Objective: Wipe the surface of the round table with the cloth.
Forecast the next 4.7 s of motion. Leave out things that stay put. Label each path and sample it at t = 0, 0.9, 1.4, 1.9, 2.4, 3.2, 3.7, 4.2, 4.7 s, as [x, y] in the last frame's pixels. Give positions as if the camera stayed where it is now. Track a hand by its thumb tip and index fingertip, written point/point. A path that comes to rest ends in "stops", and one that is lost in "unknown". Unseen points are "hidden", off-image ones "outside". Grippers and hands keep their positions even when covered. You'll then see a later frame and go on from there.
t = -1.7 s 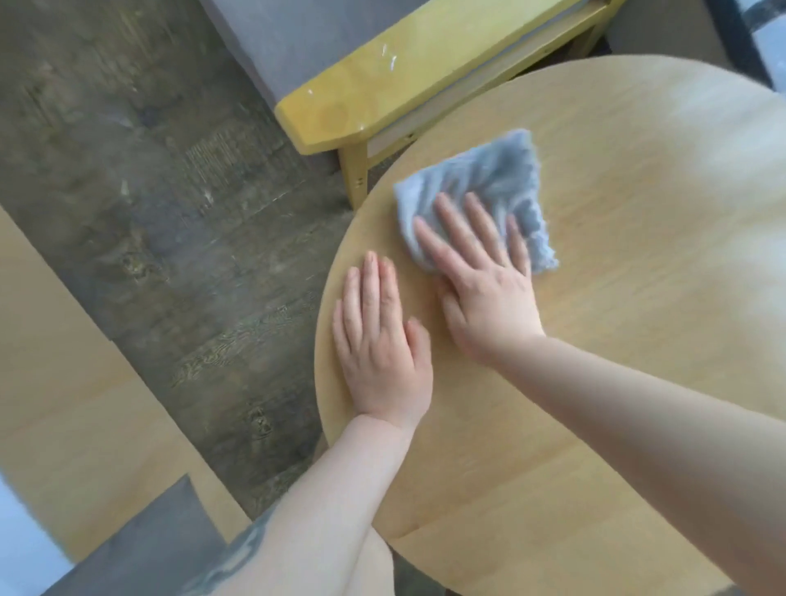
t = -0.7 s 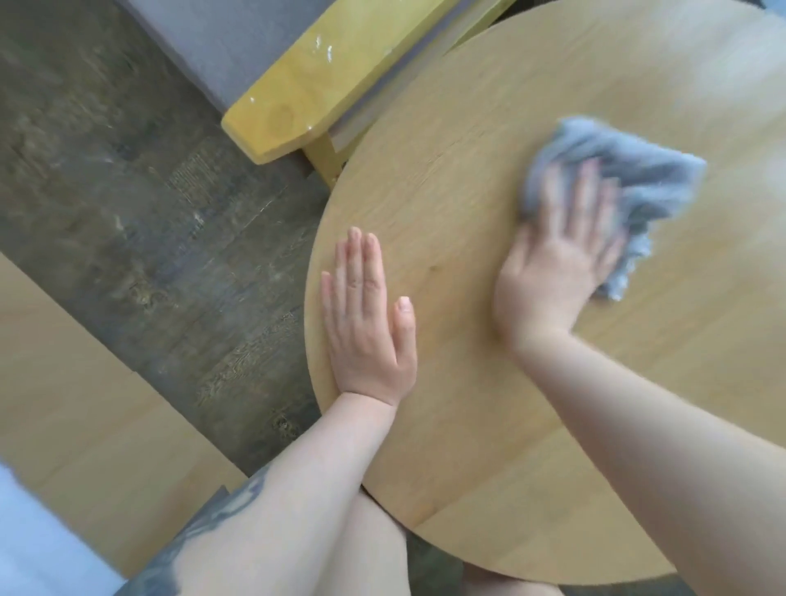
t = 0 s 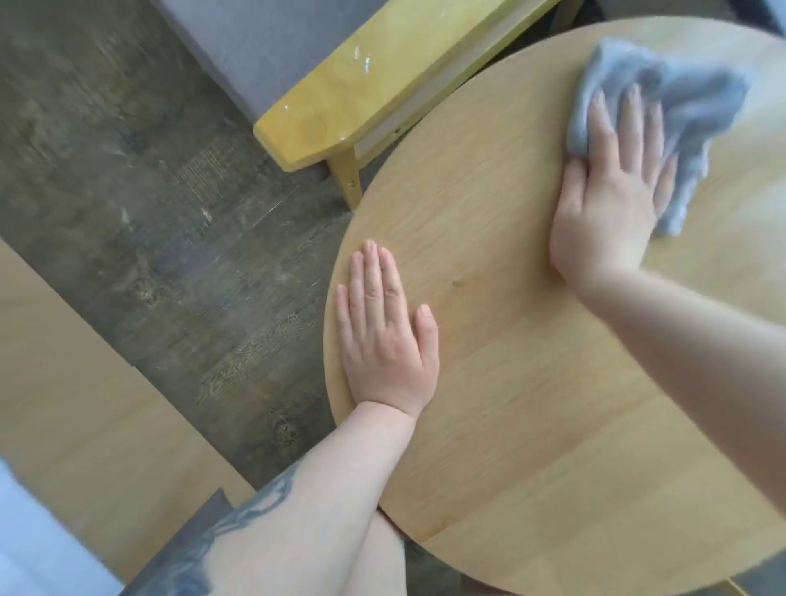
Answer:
light blue-gray cloth: [657, 118] [635, 222] outside [701, 84] [677, 136] outside [668, 477] [584, 525] [752, 456]
left hand: [417, 301]/[377, 251] [556, 216]/[558, 138] [558, 215]/[545, 139] [557, 211]/[530, 148] [554, 216]/[534, 143] [569, 332]/[591, 269] [548, 449]/[544, 398] [536, 496]/[523, 448] [619, 478]/[611, 436]
right hand: [568, 177]/[590, 107] [576, 297]/[565, 245] [725, 114]/[751, 35] [625, 155]/[624, 83] [641, 215]/[619, 165] [730, 368]/[753, 354] [603, 496]/[628, 442] [573, 554]/[556, 538] [747, 481]/[738, 444]

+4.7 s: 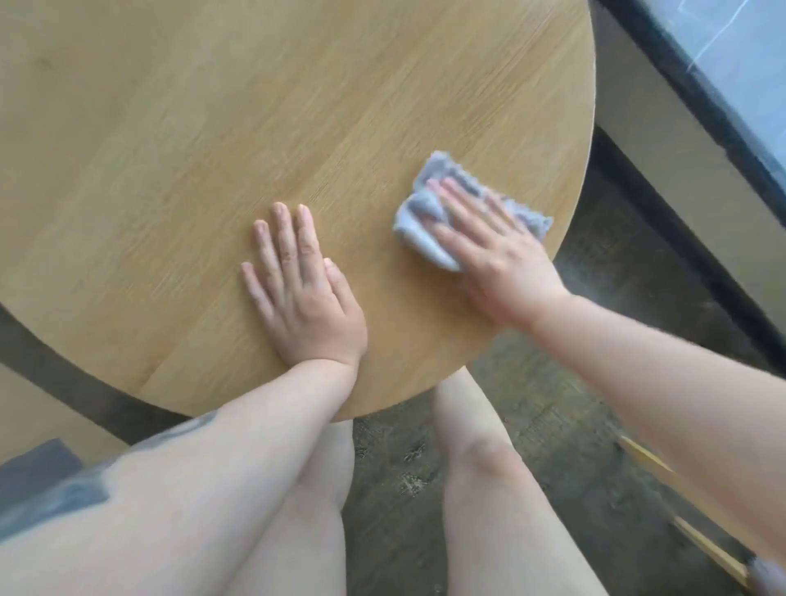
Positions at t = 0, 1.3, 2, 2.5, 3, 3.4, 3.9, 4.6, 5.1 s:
light blue-gray cloth: [461, 214] outside [424, 67] [384, 9] outside outside outside outside outside
left hand: [318, 263]/[290, 211] [324, 130]/[287, 76] [329, 127]/[291, 70] [318, 116]/[257, 104] [312, 117]/[252, 104] [317, 130]/[259, 114] [315, 123]/[255, 107] [330, 94]/[275, 126] [325, 89]/[274, 130]
right hand: [472, 250]/[437, 200] [536, 6]/outside [451, 90]/[391, 101] [431, 46]/[359, 44] [406, 28]/outside outside outside outside/[298, 16] outside

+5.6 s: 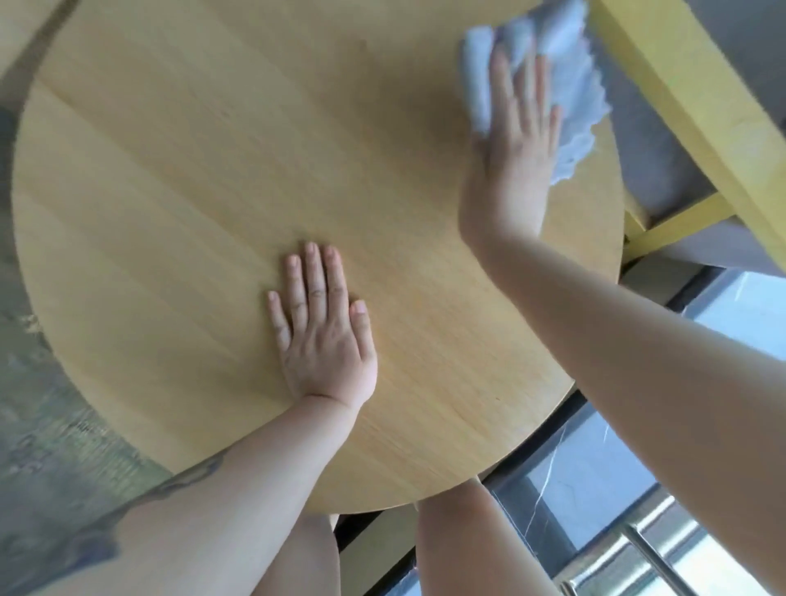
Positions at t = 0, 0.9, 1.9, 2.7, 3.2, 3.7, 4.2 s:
light blue-gray cloth: [536, 86] [448, 213] [291, 451] [73, 267] [322, 361] [191, 297] [12, 95]
left hand: [349, 302]/[318, 254] [213, 398]/[156, 379] [81, 451]/[80, 427] [137, 399]/[104, 384] [158, 384]/[115, 375] [171, 377]/[127, 364] [175, 379]/[117, 374]
right hand: [487, 163]/[491, 69] [397, 246]/[407, 172] [310, 440]/[293, 494] [136, 315]/[78, 316] [344, 342]/[300, 371] [245, 325]/[171, 341] [37, 139]/outside

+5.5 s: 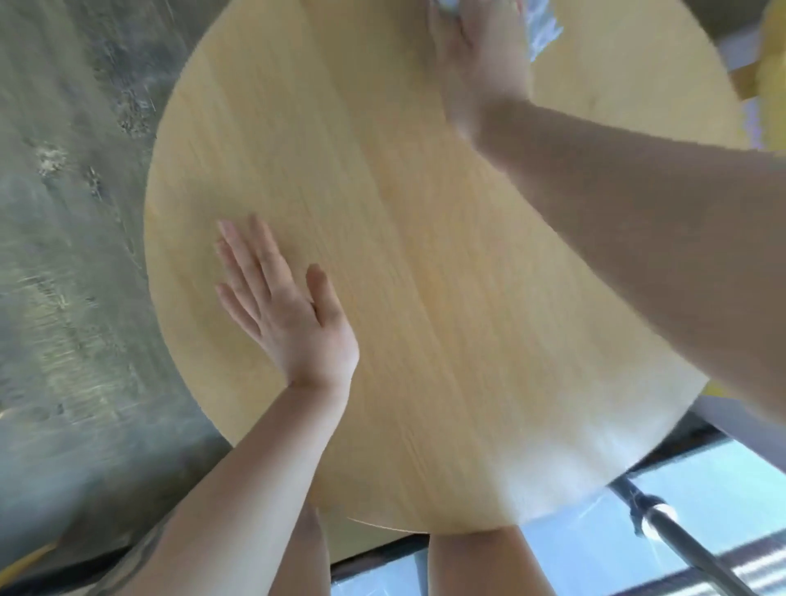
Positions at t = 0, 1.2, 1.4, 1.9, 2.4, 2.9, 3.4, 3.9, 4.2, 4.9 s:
light blue-gray cloth: [531, 18] outside [438, 82] [684, 115] [564, 92] [496, 94] outside outside [721, 43] [596, 146]
left hand: [302, 271]/[240, 230] [309, 254]/[252, 223] [310, 251]/[253, 217] [355, 229]/[305, 164] [442, 203]/[395, 143] [448, 201]/[398, 152] [451, 197]/[404, 142] [448, 201]/[402, 140] stops
right hand: [397, 150]/[361, 81] [366, 35]/outside [434, 160]/[395, 102] [603, 149]/[652, 85] [531, 176]/[527, 93] [483, 169]/[459, 102] [440, 2]/outside outside [656, 113]/[687, 31] [584, 209]/[588, 134]

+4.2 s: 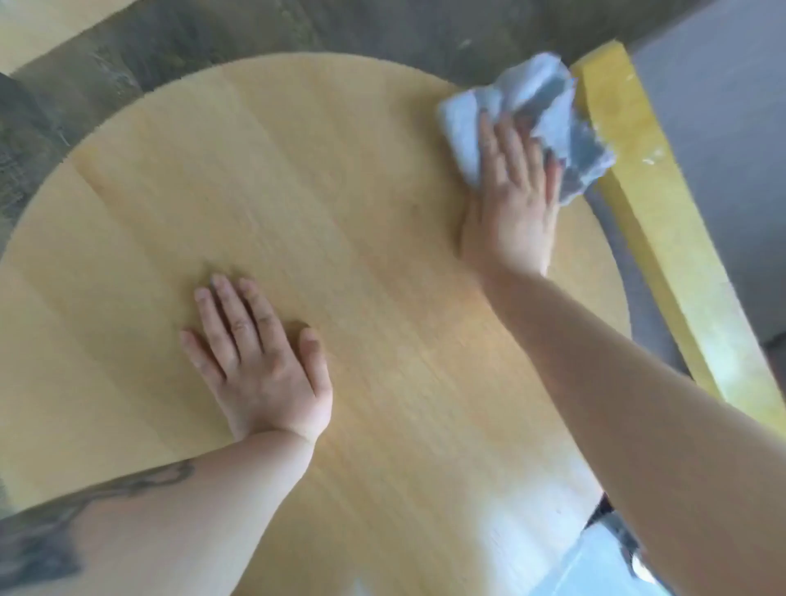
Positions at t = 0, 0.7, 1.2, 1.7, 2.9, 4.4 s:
light blue-gray cloth: [524, 128] [432, 250] [639, 388] [618, 423] [239, 570] [164, 517]
left hand: [298, 330]/[233, 286] [299, 332]/[236, 285] [299, 331]/[232, 283] [230, 401]/[184, 349] [179, 492]/[163, 427] [44, 349]/[104, 286]
right hand: [490, 198]/[493, 120] [441, 309]/[419, 242] [586, 419]/[626, 361] [549, 437]/[601, 394] outside/[179, 583] [91, 520]/[142, 463]

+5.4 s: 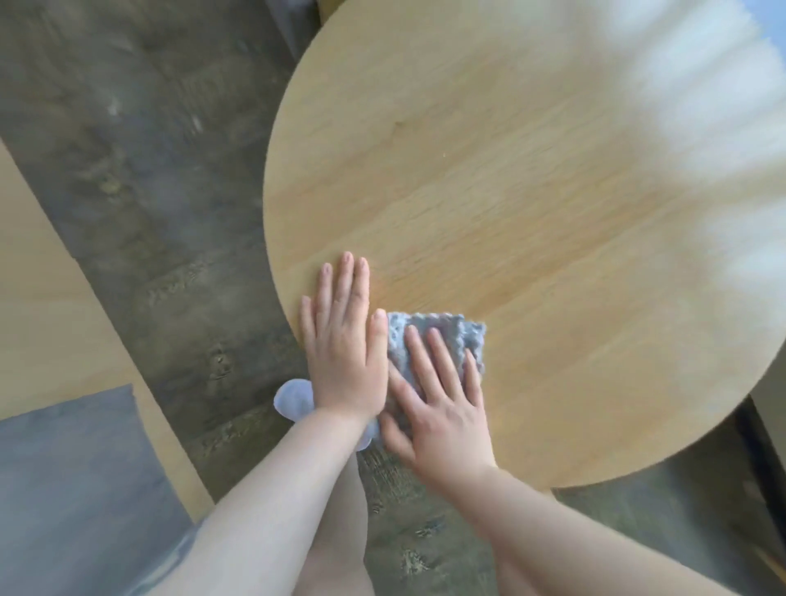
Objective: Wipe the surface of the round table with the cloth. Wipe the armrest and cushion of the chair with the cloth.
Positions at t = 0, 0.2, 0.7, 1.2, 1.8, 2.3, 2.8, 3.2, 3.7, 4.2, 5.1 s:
light blue-gray cloth: [435, 350] [510, 297] [384, 257] [369, 113] [518, 106] [397, 186] [421, 181] outside outside outside outside
left hand: [375, 306]/[361, 257] [340, 282]/[332, 228] [326, 210]/[331, 153] [323, 133]/[313, 84] [340, 99]/[378, 62] [319, 79]/[374, 62] [310, 48]/[372, 64] outside outside outside outside
right hand: [382, 413]/[382, 349] [461, 318]/[502, 266] [320, 286]/[359, 231] [329, 153]/[337, 98] [462, 100]/[517, 91] [347, 168]/[408, 181] [402, 144]/[429, 186] outside/[308, 22] outside outside outside

